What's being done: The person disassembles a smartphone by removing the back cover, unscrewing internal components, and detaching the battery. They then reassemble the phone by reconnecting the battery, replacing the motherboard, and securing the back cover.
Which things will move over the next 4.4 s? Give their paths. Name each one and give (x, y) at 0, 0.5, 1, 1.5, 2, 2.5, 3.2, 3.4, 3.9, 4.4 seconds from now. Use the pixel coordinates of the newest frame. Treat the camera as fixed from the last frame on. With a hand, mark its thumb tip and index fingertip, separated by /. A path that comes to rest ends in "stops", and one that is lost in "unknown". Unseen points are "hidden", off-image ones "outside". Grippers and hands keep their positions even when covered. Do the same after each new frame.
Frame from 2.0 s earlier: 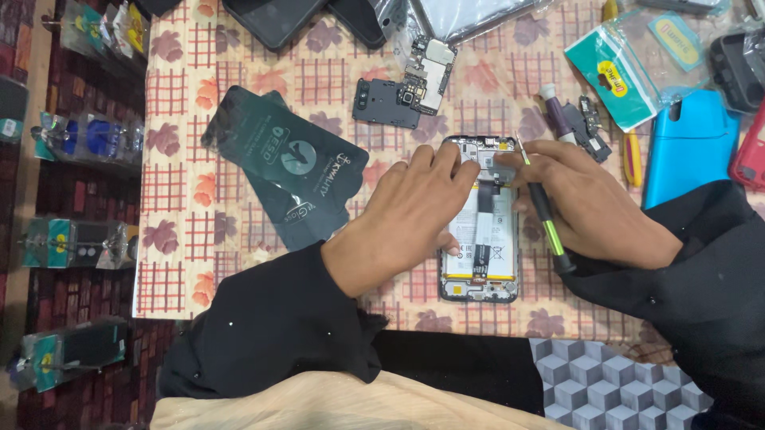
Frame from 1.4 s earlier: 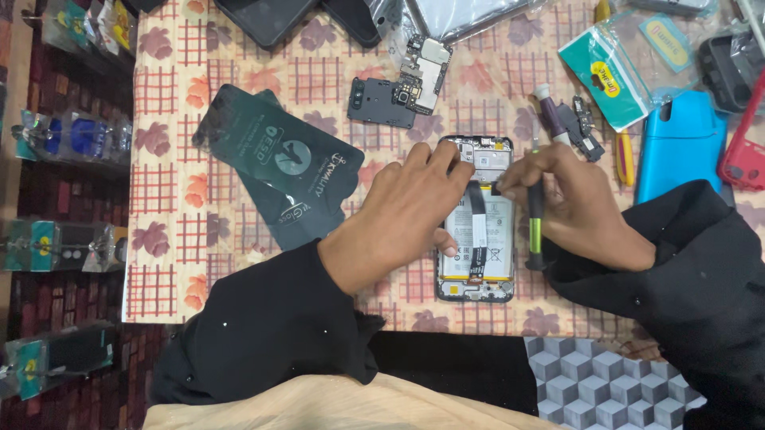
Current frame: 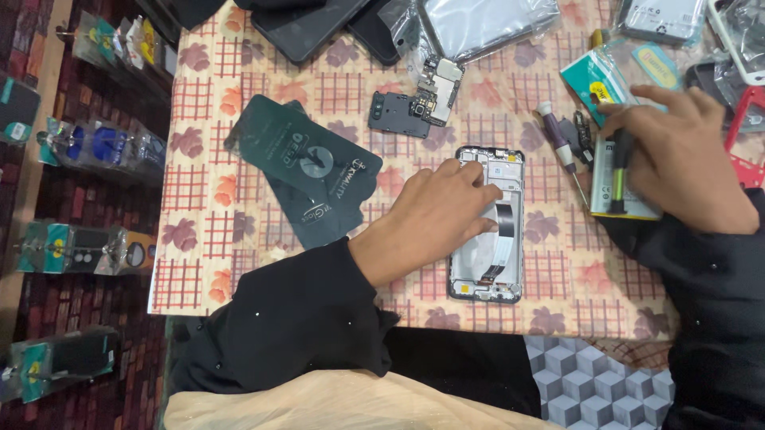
white phone battery: (619, 185) (623, 151) stops
green and black screwdriver: (620, 165) (588, 149) stops
yellow and pink toothbrush: (598, 42) (604, 82) (606, 85) (705, 61) (536, 140) (521, 161) (533, 161) (559, 137) (570, 145) (566, 195)
opened smartphone chassis: (488, 225) (487, 225) (487, 232) (483, 218) (474, 208) stops
teal and clear plastic packet: (600, 84) (631, 49) (634, 54) (597, 92) stops
left hand: (488, 231)/(490, 199) (488, 235)/(483, 195) (502, 306)/(531, 245) (500, 311)/(520, 220) (504, 302)/(511, 208) (500, 298)/(512, 214) (510, 278)/(510, 213) (505, 277)/(511, 215) (460, 232)/(461, 185) (440, 247)/(467, 156)
right hand: (642, 149)/(611, 130) (626, 113)/(631, 102) (606, 116)/(626, 108) (711, 70)/(690, 83) (569, 155)/(542, 140) (547, 178)/(515, 158) (564, 177)/(534, 163) (588, 154)/(566, 143) (592, 152)/(579, 142) (580, 200)/(577, 206)

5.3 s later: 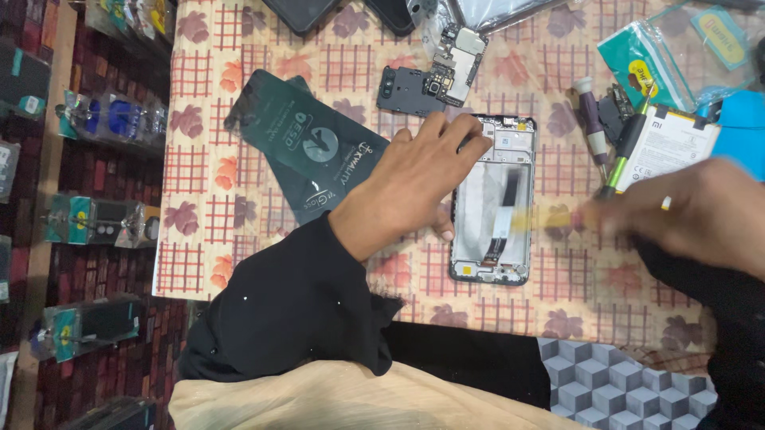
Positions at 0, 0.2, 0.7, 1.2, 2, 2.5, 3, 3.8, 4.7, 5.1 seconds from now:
white phone battery: (665, 148) (665, 148) (665, 148) (665, 148) (665, 148) (665, 148) (665, 148) (665, 148) (671, 159) (704, 150)
yellow and pink toothbrush: (580, 219) (592, 228) (591, 185) (576, 176) (541, 250) (525, 251) (565, 261) (607, 220) (724, 82) (724, 82)
left hand: (441, 230)/(485, 140) (441, 233)/(484, 141) (439, 236)/(483, 139) (438, 235)/(468, 136) (440, 234)/(465, 135) (442, 234)/(466, 135) (470, 236)/(459, 139) (470, 231)/(465, 137) (477, 232)/(472, 139) (512, 252)/(495, 190)
right hand: (604, 227)/(603, 221) (615, 238)/(600, 233) (615, 193)/(597, 183) (592, 191)/(565, 179) (564, 248)/(554, 239) (580, 265)/(555, 247) (611, 276)/(577, 263) (636, 223)/(612, 212) (667, 193)/(687, 106) (677, 167)/(715, 87)

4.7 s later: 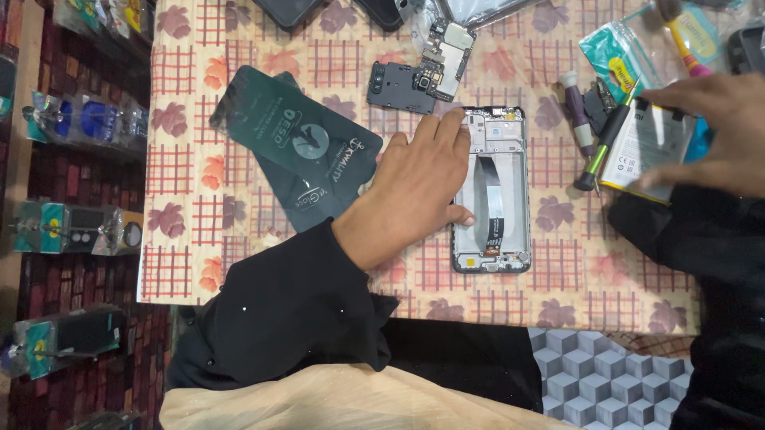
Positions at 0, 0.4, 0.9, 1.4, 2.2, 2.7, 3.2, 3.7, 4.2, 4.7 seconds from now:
white phone battery: (648, 148) (679, 138) (539, 171) (501, 191) (500, 205) stops
black speaker module: (594, 107) (594, 107) (594, 107) (594, 107) (594, 107) (606, 113) (667, 60) (529, 215) (568, 182) (568, 182)
small charging circuit board: (605, 94) (605, 94) (605, 94) (605, 94) (605, 94) (605, 94) (605, 94) (605, 94) (605, 94) (623, 66)
left hand: (464, 226)/(457, 133) (499, 244)/(481, 183) (461, 302)/(471, 267) (451, 301)/(468, 271) (463, 273)/(466, 239) (501, 267)/(488, 223) (490, 246)/(484, 220) (483, 207)/(480, 190) (483, 203)/(486, 182) (514, 260)/(515, 188)
right hand: (644, 182)/(661, 97) (653, 156)/(686, 78) (555, 155)/(586, 131) (502, 207)/(524, 129) (540, 181)/(537, 139) (610, 138)/(626, 105) (656, 91)/(664, 70) (546, 237)/(534, 207) (599, 150)/(607, 133) (621, 101)/(632, 88)

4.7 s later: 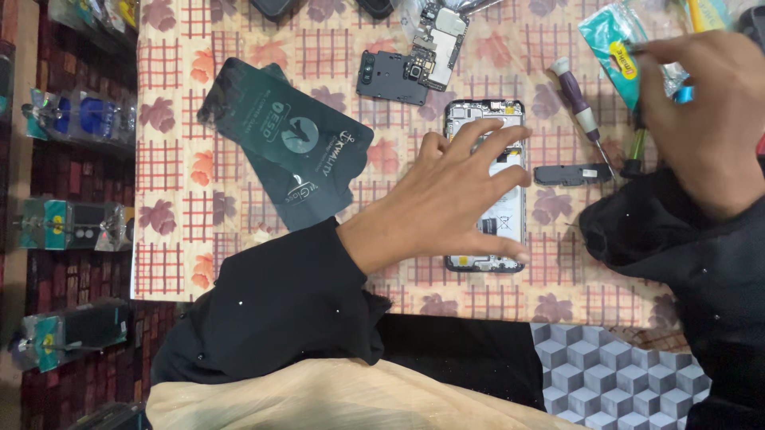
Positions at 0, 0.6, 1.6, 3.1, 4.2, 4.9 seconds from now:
small charging circuit board: (637, 53) (527, 286) (498, 262) stops
left hand: (517, 257)/(519, 182) (496, 253)/(522, 182) (493, 262)/(522, 176) (488, 262)/(525, 174) stops
right hand: (633, 89)/(646, 75) (574, 299)/(555, 281) (542, 288)/(502, 263) (540, 268)/(518, 255) (517, 265)/(516, 246) (527, 238)/(531, 234)

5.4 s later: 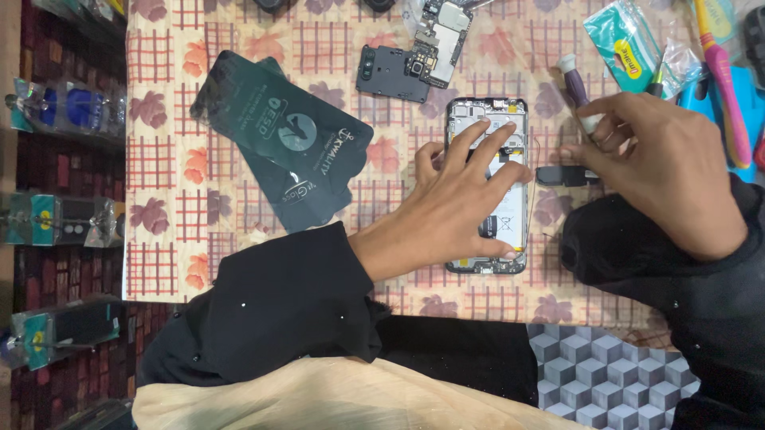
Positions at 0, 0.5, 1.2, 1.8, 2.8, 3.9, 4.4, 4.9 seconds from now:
black speaker module: (567, 176) (567, 176) (571, 180) (608, 121) (580, 115) (589, 112) stops
phone motherboard: (438, 45) (438, 45) (438, 45) (438, 45) (438, 53) (494, 119) (493, 131) (496, 129)
left hand: (506, 257)/(526, 180) (497, 200)/(509, 152) (493, 201)/(509, 150) (498, 198)/(513, 143) (440, 97)/(411, 40) (466, 128)/(473, 91) (461, 144)/(471, 103) (476, 153)/(478, 109)
right hand: (571, 146)/(589, 111) (583, 126)/(612, 79) (603, 186)/(589, 150) (608, 141)/(627, 105) (607, 97)/(607, 81) (518, 201)/(508, 188) (510, 219)/(499, 201) (512, 212)/(495, 195)

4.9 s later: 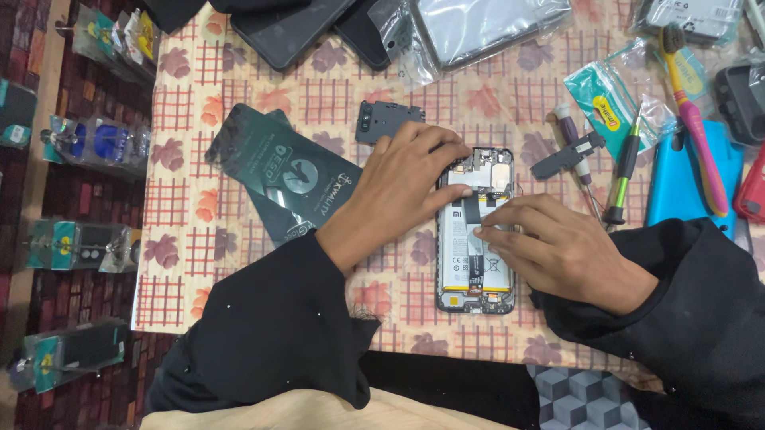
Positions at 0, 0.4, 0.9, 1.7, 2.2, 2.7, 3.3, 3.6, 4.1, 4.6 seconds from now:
black speaker module: (568, 155) (568, 155) (568, 155) (568, 155) (568, 155) (544, 173) (559, 165) (564, 148) (619, 118) (605, 123)
black motherboard cover: (387, 121) (387, 121) (387, 121) (387, 121) (387, 121) (387, 121) (387, 121) (387, 121) (398, 131) (469, 176)
left hand: (463, 193)/(464, 154) (466, 190)/(460, 158) (469, 191)/(453, 156) (475, 186)/(461, 132) (475, 190)/(458, 148) (481, 189)/(457, 157) (471, 200)/(460, 156) (472, 198)/(461, 157) (400, 150)/(397, 93) (464, 202)/(458, 138)
right hand: (498, 248)/(481, 231) (497, 251)/(481, 231) (502, 221)/(494, 200) (511, 222)/(505, 199) (511, 211)/(490, 192) (561, 172)/(533, 155) (582, 175)/(566, 147) (588, 157)/(580, 145) (639, 137)/(645, 114) (630, 162)/(608, 140)

